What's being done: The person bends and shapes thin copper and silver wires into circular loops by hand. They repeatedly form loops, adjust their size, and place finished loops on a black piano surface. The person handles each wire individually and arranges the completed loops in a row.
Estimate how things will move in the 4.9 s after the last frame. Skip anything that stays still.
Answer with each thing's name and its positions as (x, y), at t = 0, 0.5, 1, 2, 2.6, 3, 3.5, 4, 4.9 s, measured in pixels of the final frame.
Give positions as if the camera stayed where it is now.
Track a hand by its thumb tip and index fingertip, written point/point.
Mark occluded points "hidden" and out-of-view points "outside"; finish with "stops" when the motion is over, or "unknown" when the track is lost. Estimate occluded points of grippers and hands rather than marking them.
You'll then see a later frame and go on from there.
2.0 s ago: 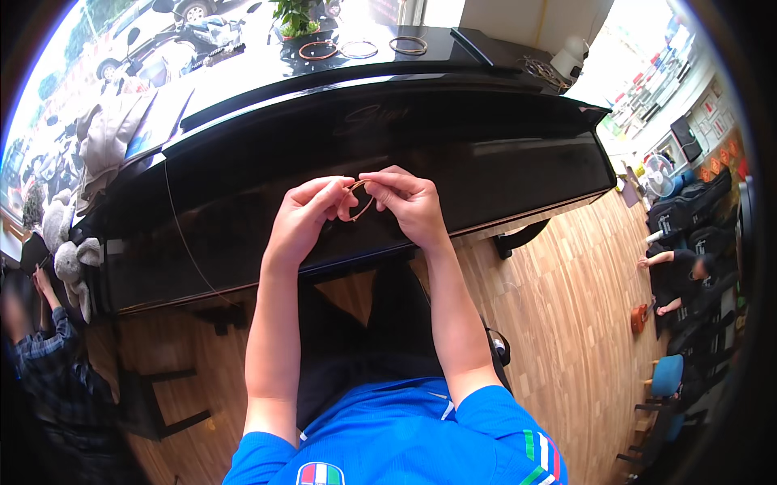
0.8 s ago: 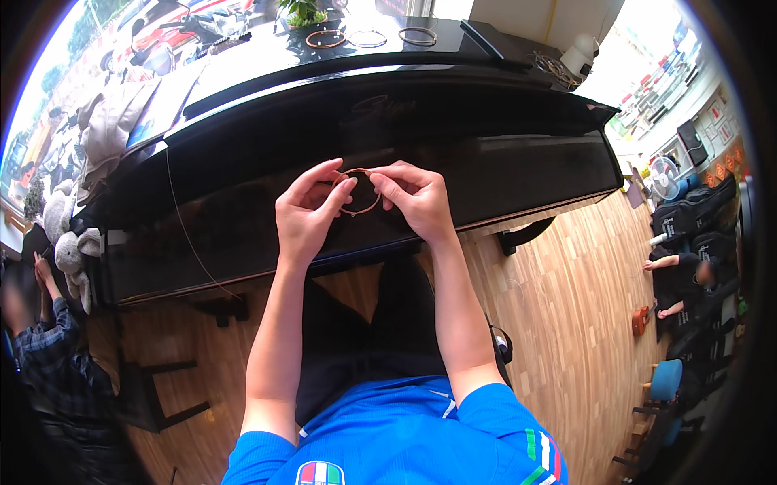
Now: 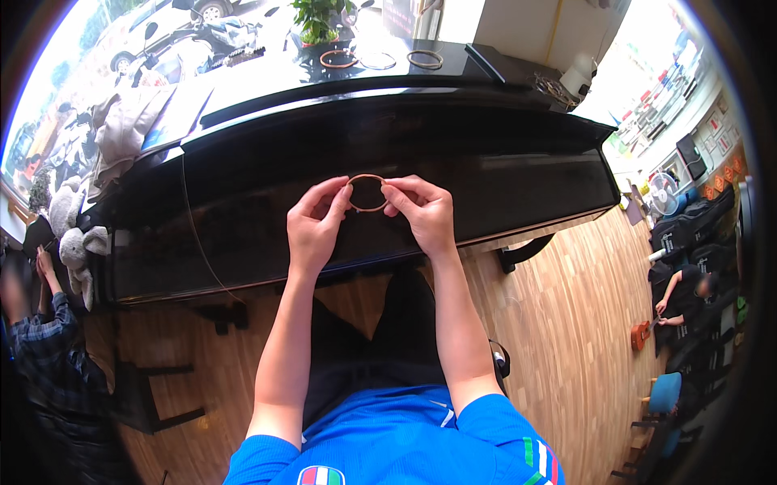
coiled copper wire loop: (367, 193) (328, 116) (294, 68) stops
long thin copper wire: (195, 234) (195, 234) hidden hidden (286, 349) (339, 327) (382, 243) (373, 227) (325, 222)
left hand: (348, 191)/(348, 180) (304, 117)/(306, 110) (244, 43)/(234, 50) unknown
right hand: (388, 190)/(384, 180) (411, 172)/(397, 171) (410, 173)/(396, 172) (396, 159)/(410, 133) (458, 295)/(458, 307) (387, 300)/(397, 307) (482, 265)/(481, 296) (389, 246)/(379, 242) (361, 213)/(345, 230)

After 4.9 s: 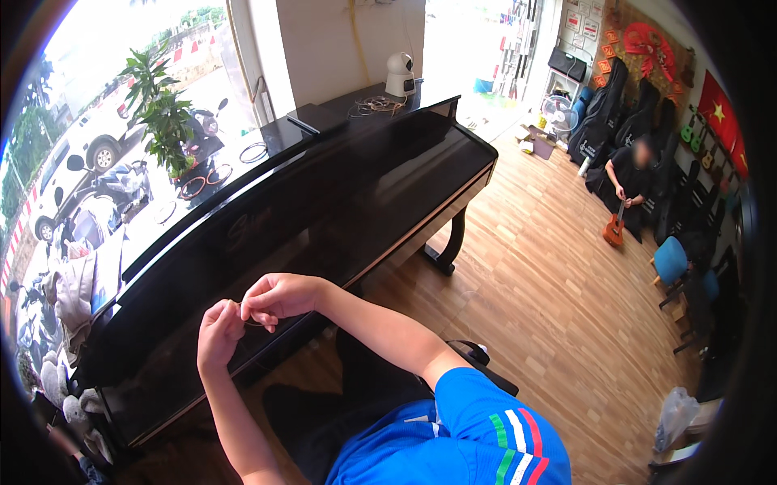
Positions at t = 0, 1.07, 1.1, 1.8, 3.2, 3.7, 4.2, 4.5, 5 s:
long thin copper wire: (249, 318) (263, 318) (263, 318) (256, 300) stops
left hand: (228, 300)/(236, 316) (248, 314)/(260, 320) (246, 311)/(260, 321) (235, 288)/(249, 292) (243, 296)/(256, 300) (238, 296)/(251, 299) (250, 299)/(260, 299) stops
right hand: (249, 300)/(245, 317) (268, 314)/(275, 331) (266, 304)/(270, 323) (260, 275)/(253, 287) (261, 283)/(257, 286) (277, 244)/(261, 260) (267, 272)/(255, 291) (269, 264)/(261, 295) (264, 292)/(261, 292)

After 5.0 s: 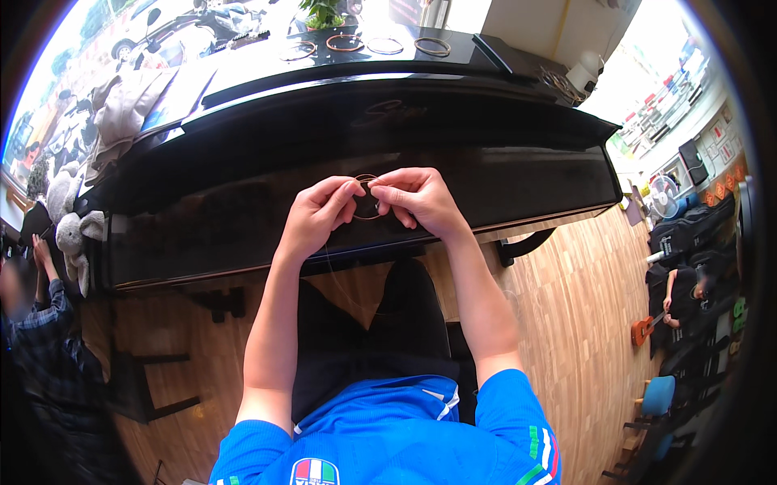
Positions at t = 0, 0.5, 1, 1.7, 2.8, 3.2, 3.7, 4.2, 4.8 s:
long thin copper wire: (365, 199) (366, 193) (369, 204) (367, 186) (381, 165) (462, 101) (437, 113) (403, 145) (397, 166)
left hand: (352, 185)/(362, 193) (345, 178)/(356, 186) (353, 187)/(364, 194) (346, 181)/(359, 190) (358, 193)/(367, 190) (365, 203)/(372, 206) (376, 218)/(381, 210) (313, 168)/(330, 165) (286, 164)/(304, 155)
right hand: (379, 190)/(371, 188) (411, 159)/(393, 153) (396, 210)/(378, 204) (384, 177)/(384, 160) (416, 160)/(401, 159) (511, 121)/(497, 113) (477, 124)/(465, 119) (449, 144)/(439, 144) (438, 164)/(430, 165)

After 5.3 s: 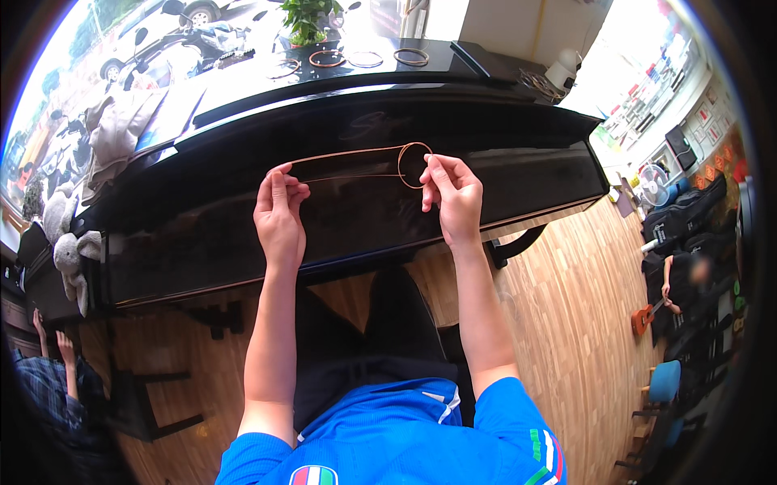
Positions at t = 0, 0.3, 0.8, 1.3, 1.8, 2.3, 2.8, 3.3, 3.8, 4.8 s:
long thin copper wire: (388, 164) (379, 172) (368, 171) (369, 164) (353, 180) (348, 182) (333, 174) (334, 177) (307, 174) (321, 190)
left hand: (274, 177)/(290, 164) (283, 178)/(299, 167) (274, 179)/(290, 167) (271, 179)/(287, 167) (299, 182)/(317, 172) (351, 213)/(350, 188) (330, 188)/(340, 191) (319, 186)/(332, 187) (289, 182)/(293, 176) (296, 171)/(314, 174)
right hand: (434, 158)/(425, 159) (414, 169)/(407, 170) (410, 166)/(397, 168) (413, 165)/(400, 167) (384, 175)/(374, 178) (362, 176)/(357, 178) (367, 191)/(355, 185) (396, 169)/(381, 174) (448, 167)/(437, 163) (442, 169)/(428, 160)

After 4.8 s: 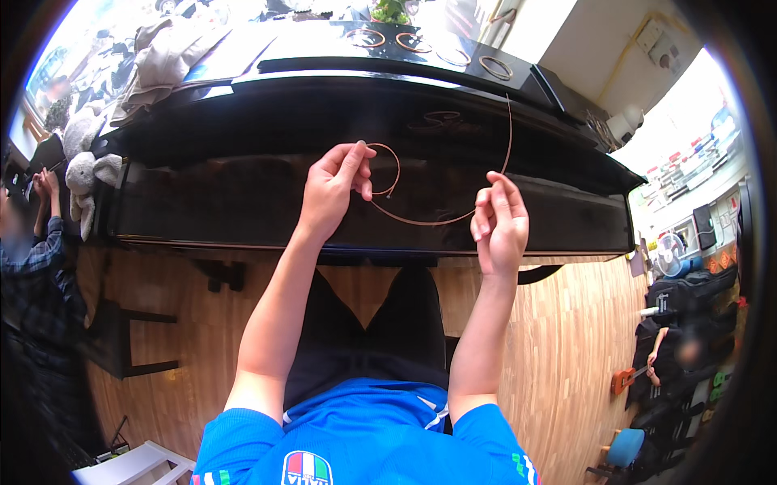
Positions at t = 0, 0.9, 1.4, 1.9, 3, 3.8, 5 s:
long thin copper wire: (378, 172) (386, 199) (385, 192) (384, 196) (399, 199) (384, 199) (394, 187)
left hand: (358, 146)/(373, 154) (380, 167)/(390, 175) (380, 169)/(385, 176) (381, 168)/(389, 175) (390, 179)/(389, 167) (384, 173)/(386, 170) (391, 178)/(397, 170)
right hand: (501, 186)/(490, 173) (396, 195)/(398, 176) (473, 147)/(455, 138) (467, 179)/(457, 172) (414, 175)/(407, 171) (430, 186)/(423, 178) (473, 153)/(462, 142)

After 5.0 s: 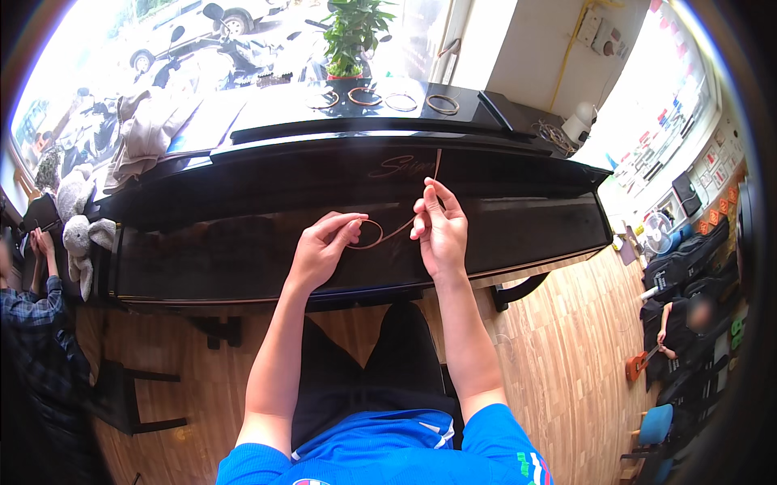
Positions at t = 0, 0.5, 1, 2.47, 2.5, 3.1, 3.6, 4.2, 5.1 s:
long thin copper wire: (364, 234) (352, 239) (349, 245) (355, 243) (355, 243) (354, 244) (360, 237) (365, 236) (364, 241)
right hand: (430, 192)/(420, 182) (384, 239)/(377, 237) (358, 245)/(359, 238) (377, 233)/(372, 230) (375, 236)/(372, 232) (363, 233)/(366, 235) (368, 223)/(367, 215) (388, 214)/(381, 205) (376, 229)/(373, 220)

